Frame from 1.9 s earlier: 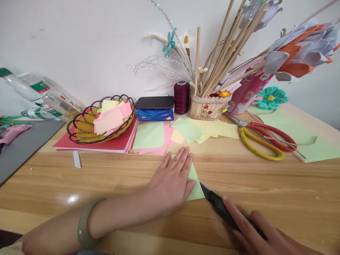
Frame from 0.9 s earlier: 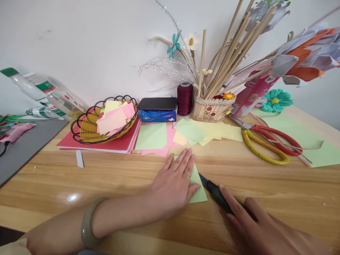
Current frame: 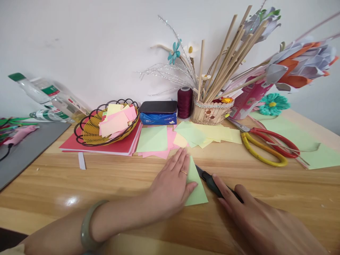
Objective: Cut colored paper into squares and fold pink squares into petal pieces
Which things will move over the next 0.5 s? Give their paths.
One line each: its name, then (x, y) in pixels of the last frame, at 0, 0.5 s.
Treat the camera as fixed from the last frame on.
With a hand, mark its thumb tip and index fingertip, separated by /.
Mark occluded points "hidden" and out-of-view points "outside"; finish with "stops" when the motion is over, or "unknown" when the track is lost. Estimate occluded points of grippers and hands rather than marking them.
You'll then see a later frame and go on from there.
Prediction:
right hand: (250, 208)/(217, 180) (248, 202)/(217, 175)

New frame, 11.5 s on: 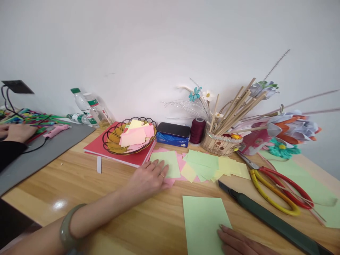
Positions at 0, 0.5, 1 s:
light green paper sheet: (166, 164) (160, 154) (161, 159)
left hand: (169, 183)/(170, 170) (174, 171)/(176, 166) (194, 224)/(190, 233)

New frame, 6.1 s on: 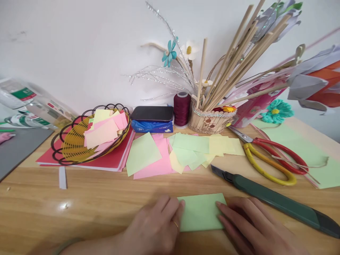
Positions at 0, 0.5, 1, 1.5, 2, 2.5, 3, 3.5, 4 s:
dark green utility knife: (270, 198) (270, 198) (270, 198) (270, 198) (270, 198) (270, 198) (270, 198) (270, 198) (259, 192)
light green paper sheet: (201, 212) (207, 213) (206, 214) (202, 215) (207, 212) (205, 212) (206, 208) (196, 205) (187, 204)
left hand: (180, 207)/(180, 213) (188, 210)/(197, 209) (183, 234)/(196, 220) (170, 239)/(192, 234) (170, 241)/(191, 233) (187, 246)/(194, 240) (198, 241)/(208, 231) (162, 226)/(187, 231) (183, 208)/(195, 205)
right hand: (233, 230)/(219, 217) (235, 228)/(220, 218) (233, 227)/(216, 213) (221, 242)/(216, 210) outside/(198, 240) outside/(231, 227) outside/(232, 226) outside/(234, 223) (256, 214)/(250, 181)

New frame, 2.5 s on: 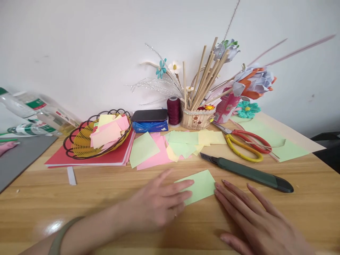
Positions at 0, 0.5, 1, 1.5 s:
dark green utility knife: (245, 171) (245, 171) (245, 171) (236, 169)
light green paper sheet: (197, 186) (197, 184) (190, 184) (182, 181)
left hand: (183, 207)/(189, 207) (192, 206)/(200, 200) (164, 202)/(183, 203) (179, 183)/(188, 181)
right hand: (221, 232)/(215, 193) (222, 226)/(216, 192) (226, 222)/(218, 190) (233, 181)/(229, 160)

